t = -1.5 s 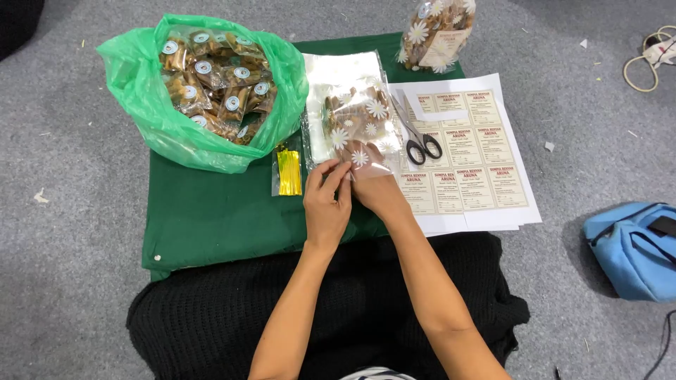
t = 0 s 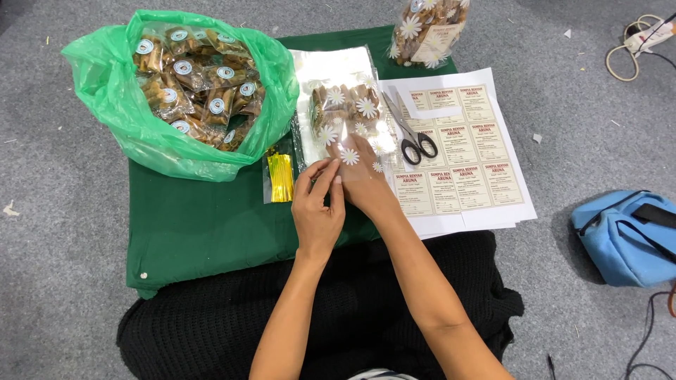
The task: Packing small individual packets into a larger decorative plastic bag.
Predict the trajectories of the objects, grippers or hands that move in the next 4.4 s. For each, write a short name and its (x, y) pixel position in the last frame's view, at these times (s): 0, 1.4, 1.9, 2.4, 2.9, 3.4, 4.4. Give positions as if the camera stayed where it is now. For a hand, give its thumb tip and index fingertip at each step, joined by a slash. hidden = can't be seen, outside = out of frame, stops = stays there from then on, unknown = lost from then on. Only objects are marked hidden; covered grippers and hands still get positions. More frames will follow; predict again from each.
left hand: (338, 176)/(338, 157) (320, 160)/(314, 142) (327, 167)/(320, 155) (323, 175)/(321, 163) (315, 165)/(310, 154) (346, 124)/(340, 106) (354, 111)/(345, 88)
right hand: (334, 178)/(331, 147) (325, 163)/(326, 154) (334, 159)/(328, 150) (338, 160)/(329, 148) (333, 164)/(331, 164) (335, 166)/(331, 152) (357, 162)/(368, 127)

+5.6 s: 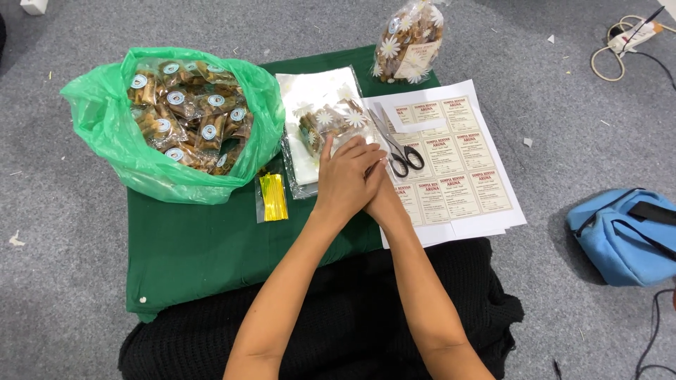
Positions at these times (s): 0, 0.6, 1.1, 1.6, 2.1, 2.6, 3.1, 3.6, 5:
left hand: (384, 164)/(385, 156) (383, 137)/(380, 132) (346, 120)/(342, 101) (345, 118)/(342, 100) (341, 113)/(340, 95) (339, 107)/(342, 90) (348, 114)/(353, 97) (327, 90)/(331, 72) (319, 127)/(309, 126)
right hand: (354, 179)/(356, 159) (360, 169)/(359, 154) (370, 166)/(372, 138) (365, 146)/(369, 130) (366, 153)/(363, 127) (366, 163)/(364, 134) (368, 159)/(368, 135) (366, 174)/(359, 137) (328, 176)/(323, 148)

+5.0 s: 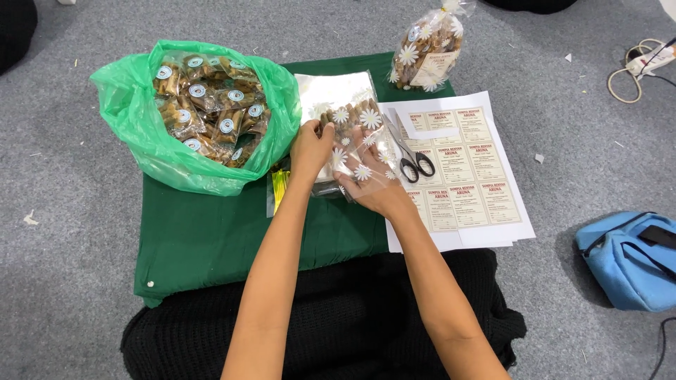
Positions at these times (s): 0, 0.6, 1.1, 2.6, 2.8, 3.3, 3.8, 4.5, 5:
left hand: (334, 127)/(323, 125) (332, 126)/(320, 124) (331, 125)/(323, 126) (348, 125)/(346, 107) (350, 123)/(346, 110) (350, 124)/(346, 108) (325, 126)/(312, 113) (324, 124)/(317, 123) (330, 122)/(323, 99)
right hand: (339, 174)/(336, 148) (341, 171)/(338, 148) (341, 168)/(352, 133) (340, 170)/(337, 140) (346, 167)/(340, 137) (374, 188)/(362, 171) (416, 123)/(413, 128) (374, 111)/(374, 107) (383, 103)/(384, 91)

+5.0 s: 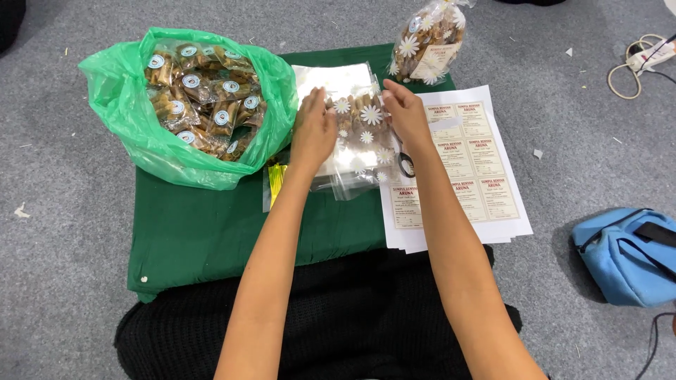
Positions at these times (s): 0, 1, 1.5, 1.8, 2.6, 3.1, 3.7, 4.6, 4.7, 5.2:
clear daisy-print plastic bag, open: (354, 133) (351, 132) (356, 133) (354, 131) (342, 132) (337, 133) (360, 136) (346, 142) stops
small snack packet with round blue sticker: (230, 90) (230, 90) (230, 90) (230, 90) (230, 90) (230, 90) (231, 93) (319, 100) (330, 104) (332, 117)
left hand: (330, 114)/(322, 90) (324, 121)/(314, 106) (341, 120)/(334, 93) (351, 126)/(342, 100) (327, 124)/(316, 102) (320, 129)/(320, 101) (332, 133)/(334, 114) (316, 119)/(326, 118) (309, 114)/(323, 112) (315, 116)/(316, 106)
right hand: (384, 95)/(385, 83) (376, 103)/(374, 102) (387, 102)/(385, 82) (356, 118)/(350, 99) (351, 119)/(352, 98) (340, 120)/(333, 105) (230, 117)/(226, 112) (329, 89)/(334, 81) (344, 97)/(366, 72) (351, 125)/(349, 115)

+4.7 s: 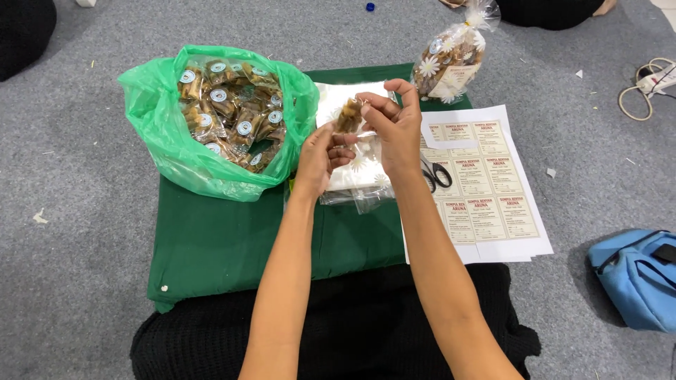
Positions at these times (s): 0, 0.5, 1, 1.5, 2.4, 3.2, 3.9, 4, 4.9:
clear daisy-print plastic bag, open: (362, 154) (362, 154) (362, 154) (372, 143) (367, 129) stops
small snack packet with round blue sticker: (350, 116) (351, 128) (354, 132) (416, 122) (393, 98) (392, 192) (402, 179) (404, 179) (370, 170)
left hand: (328, 125)/(340, 123) (334, 127)/(334, 118) (342, 130)/(339, 120) (355, 140)/(357, 119) (349, 136)/(334, 111) (372, 177)/(366, 166) (376, 170)/(370, 164) stops
right hand: (366, 110)/(387, 86) (371, 136)/(369, 126) (372, 142)/(377, 127) (431, 135)/(433, 131) (409, 108)/(411, 104) (408, 204)/(412, 206) (415, 193)/(419, 197) (417, 195)/(421, 198) (383, 184)/(382, 189)

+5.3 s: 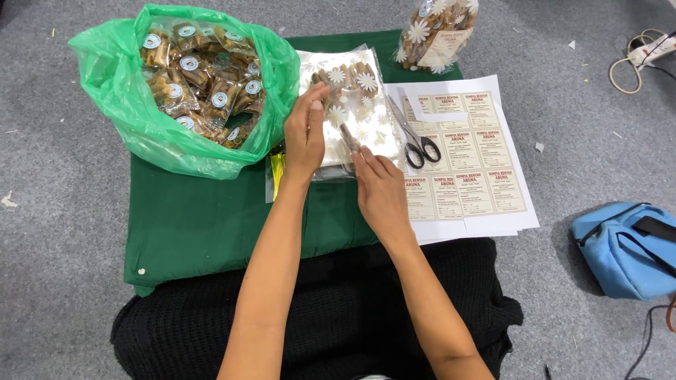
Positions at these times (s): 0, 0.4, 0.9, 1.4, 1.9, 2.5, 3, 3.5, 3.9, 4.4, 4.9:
small snack packet with round blue sticker: (350, 140) (342, 135) (335, 135) (336, 132) (334, 133) (332, 132) (332, 132) (331, 130) hidden hidden hidden
left hand: (316, 103)/(332, 91) (317, 104)/(317, 81) (312, 105)/(313, 86) (314, 105)/(319, 91) (307, 101)/(314, 88) (309, 101)/(319, 97) stops
right hand: (357, 170)/(351, 155) (346, 169)/(343, 142) (348, 174)/(339, 151) (341, 163)/(337, 142) (344, 166)/(334, 147) (345, 165)/(331, 135) (347, 165)/(335, 132) (343, 164)/(329, 137) (340, 167)/(322, 142) (342, 168)/(323, 148) (343, 173)/(324, 153)

